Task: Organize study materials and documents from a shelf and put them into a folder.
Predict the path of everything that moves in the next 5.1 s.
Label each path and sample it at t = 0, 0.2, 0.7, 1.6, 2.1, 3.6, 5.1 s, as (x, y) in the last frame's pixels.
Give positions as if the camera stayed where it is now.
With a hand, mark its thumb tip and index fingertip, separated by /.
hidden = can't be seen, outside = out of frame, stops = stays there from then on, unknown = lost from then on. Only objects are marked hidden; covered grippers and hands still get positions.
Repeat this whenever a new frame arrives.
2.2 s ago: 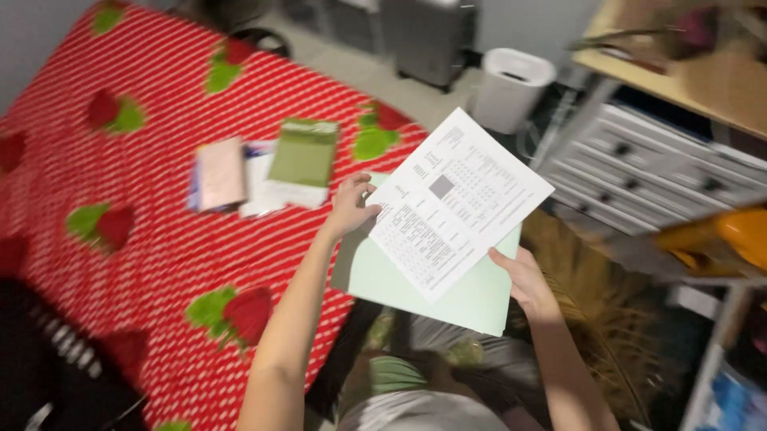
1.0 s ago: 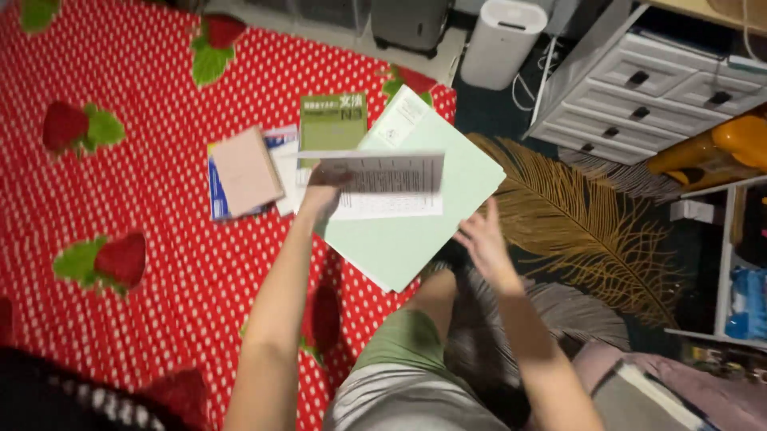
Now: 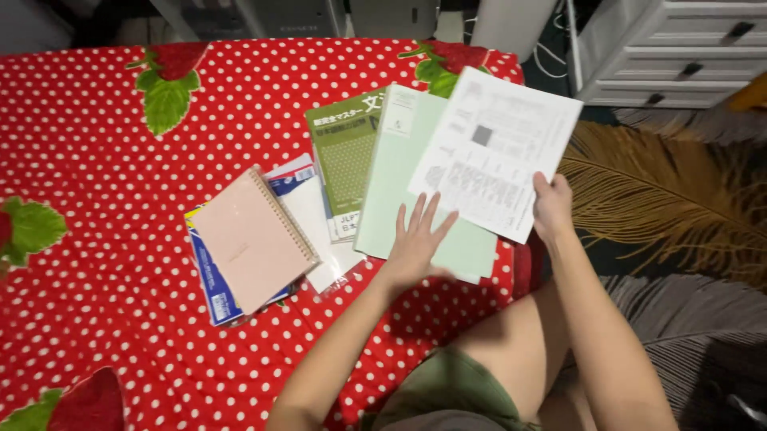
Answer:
white printed sheet with table: (497, 153) (542, 157) (592, 154) (580, 165) (504, 133) (537, 175) (489, 192)
mint green folder with clear sleeves: (419, 192) (429, 169) (442, 141) (442, 135) (369, 143) (456, 135) (468, 126)
white handwritten papers: hidden hidden hidden (463, 202) (463, 202) (458, 233) (404, 177)
left hand: (452, 275)/(452, 208) (450, 271)/(458, 214) (456, 205)/(451, 185) (436, 180)/(439, 183) (302, 174)/(310, 162) (456, 181)/(447, 162) (382, 177)/(353, 127)
right hand: (535, 174)/(532, 171) (569, 185)/(570, 178) (586, 205)/(591, 194) (574, 205)/(584, 192) (517, 166)/(522, 153) (514, 200)/(508, 192) (488, 200)/(480, 194)

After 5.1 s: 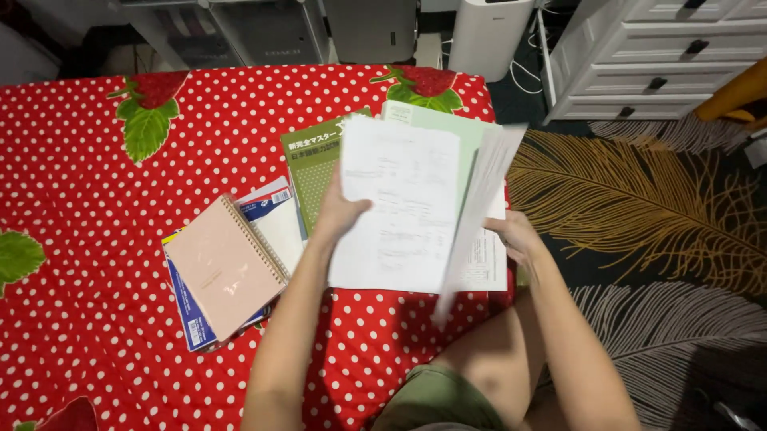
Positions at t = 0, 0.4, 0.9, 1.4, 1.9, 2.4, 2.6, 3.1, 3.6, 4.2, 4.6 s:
white printed sheet with table: (479, 215) (449, 199) (542, 169) (473, 169) (460, 183) (460, 178) (459, 171) (406, 154) (406, 154) (397, 152) (311, 132)
mint green folder with clear sleeves: (455, 150) (443, 120) (527, 272) (451, 174) (444, 182) (445, 176) (445, 171) (393, 164) (393, 164) (379, 159) (326, 142)
white handwritten papers: (393, 204) (370, 212) (385, 189) (370, 111) stops
JLPT textbook stack with green N3 cover: (312, 177) (312, 177) (312, 177) (312, 177) (343, 178) (316, 177) (296, 164) (475, 193) (473, 224) (457, 188) (395, 166)
left hand: (373, 200)/(342, 152) (373, 213)/(360, 189) (364, 198)/(346, 175) (377, 181)/(339, 160) (343, 190)/(307, 183) (298, 185)/(273, 167) (274, 178)/(246, 159) (426, 197)/(420, 169) (437, 206)/(430, 188) (382, 241)/(394, 199) (316, 206)/(310, 194)
right hand: (480, 220)/(472, 214) (484, 205)/(482, 202) (598, 188)/(605, 169) (508, 192)/(510, 178) (497, 202)/(522, 180) (495, 187)/(517, 176) (496, 180)/(515, 173) (525, 174)/(500, 177) (527, 220)/(504, 212) (507, 181)/(483, 180) (457, 155)/(436, 153)

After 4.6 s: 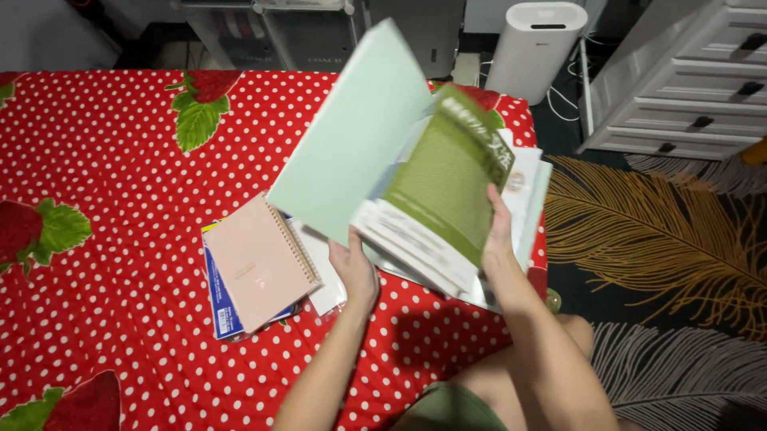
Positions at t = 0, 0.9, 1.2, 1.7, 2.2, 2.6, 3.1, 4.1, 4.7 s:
white printed sheet with table: (380, 159) (161, 94) (355, 119) (502, 198) (612, 222) (604, 229) (651, 226) (476, 215) (418, 195)
mint green folder with clear sleeves: (383, 168) (436, 212) (436, 212) (414, 212) (418, 207) (445, 210) (443, 209) (443, 236) (443, 236)
JLPT textbook stack with green N3 cover: (441, 194) (370, 196) (346, 223) (353, 194) (353, 194) (353, 194) (353, 194) (364, 208) (259, 139)
left hand: (352, 227)/(345, 214) (279, 190)/(275, 148) (353, 195)/(364, 169) (447, 255)/(473, 234) (481, 274)/(471, 230) (447, 214)/(453, 211) (309, 209)/(300, 202) (336, 211)/(330, 215) (218, 160)/(220, 165)
right hand: (492, 185)/(470, 181) (405, 174)/(404, 162) (403, 164)/(387, 157) (526, 218)/(527, 203) (626, 252)/(628, 235) (613, 260)/(617, 244) (644, 266)/(658, 251) (507, 220)/(506, 202) (458, 196)/(460, 181)

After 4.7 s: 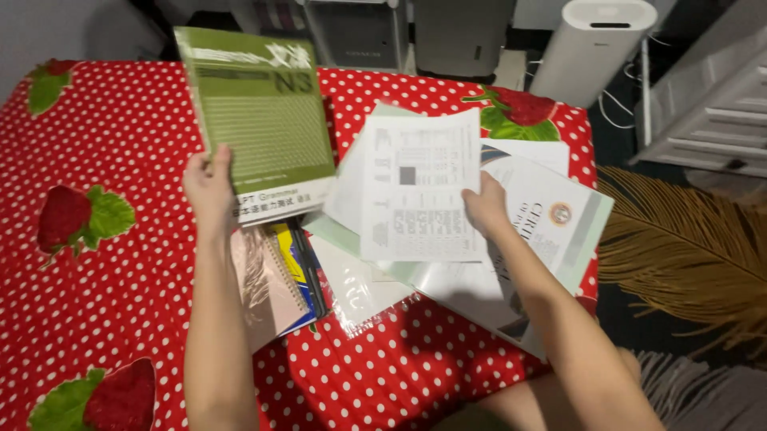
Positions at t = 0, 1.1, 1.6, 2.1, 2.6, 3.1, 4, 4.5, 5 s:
white printed sheet with table: (423, 188) (485, 200) (615, 214) (624, 215) (617, 219) (566, 211) (519, 199) (409, 191) (379, 194)
mint green folder with clear sleeves: (455, 227) (455, 227) (439, 203) (452, 203) (444, 204) (449, 201) (437, 208) (420, 213) (420, 213)
JLPT textbook stack with green N3 cover: (261, 126) (355, 199) (348, 182) (348, 182) (348, 182) (348, 182) (348, 182) (314, 179) (309, 182)
left hand: (222, 148)/(224, 154) (319, 204)/(314, 208) (497, 307)/(487, 236) (433, 211)/(426, 204) (432, 216)/(430, 207) (508, 285)/(480, 221) (343, 195)/(348, 192) (295, 203)/(279, 193) (296, 168)/(298, 175)
right hand: (466, 192)/(469, 176) (531, 202)/(533, 185) (641, 262)/(641, 248) (651, 261)/(651, 250) (643, 263)/(644, 250) (591, 243)/(593, 229) (556, 232)/(565, 214) (453, 198)/(460, 183) (423, 200)/(426, 190)

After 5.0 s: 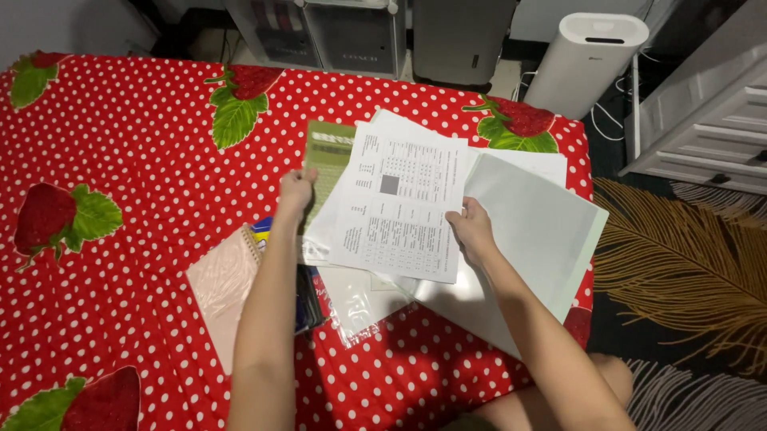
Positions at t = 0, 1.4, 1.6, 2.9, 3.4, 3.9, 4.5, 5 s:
white printed sheet with table: (403, 204) (577, 214) (611, 230) (689, 253) (670, 250) (543, 255) (534, 251) (657, 193)
mint green folder with clear sleeves: (449, 227) (449, 227) (455, 229) (472, 251) (486, 251) (486, 255) (485, 251) (492, 252)
JLPT textbook stack with green N3 cover: (330, 186) (338, 210) (344, 197) stops
left hand: (316, 169)/(317, 177) (323, 194)/(318, 183) (463, 228)/(457, 197) (515, 225)/(521, 222) (526, 230)/(525, 228) (532, 233)/(529, 232) (530, 241)/(539, 231) (532, 239)/(529, 240)
right hand: (449, 213)/(451, 202) (609, 251)/(608, 237) (635, 270)/(638, 255) (675, 302)/(689, 287) (660, 297)/(677, 284) (576, 280)/(576, 258) (568, 272)/(574, 249) (694, 219)/(740, 192)

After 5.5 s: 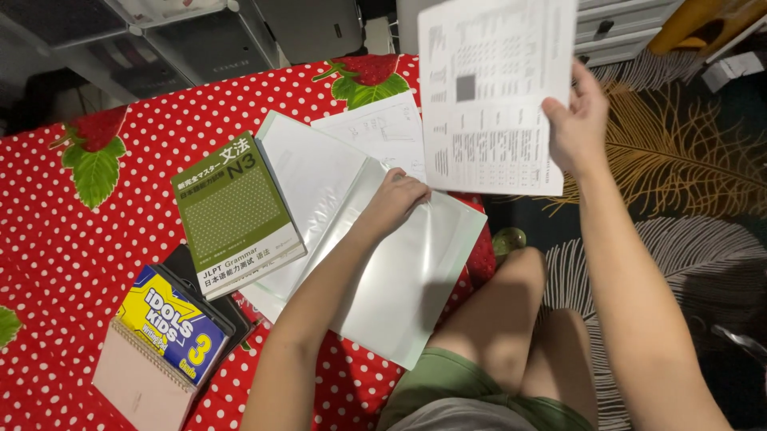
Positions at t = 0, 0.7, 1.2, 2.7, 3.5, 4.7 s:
white printed sheet with table: (495, 98) (496, 97) (450, 109) (442, 125) (448, 127) (426, 144)
mint green folder with clear sleeves: (348, 237) (346, 236) (343, 242) (334, 232) (333, 230) (326, 234)
left hand: (426, 197)/(424, 198) (424, 197)/(423, 197) (427, 196)/(424, 199) (455, 213)/(457, 214) (439, 200)/(446, 199) (449, 199)/(454, 190)
right hand: (548, 96)/(564, 58) (547, 102)/(563, 64) (494, 118)/(499, 89) (478, 142)/(488, 130) (475, 153)/(481, 140) (467, 153)/(464, 147)

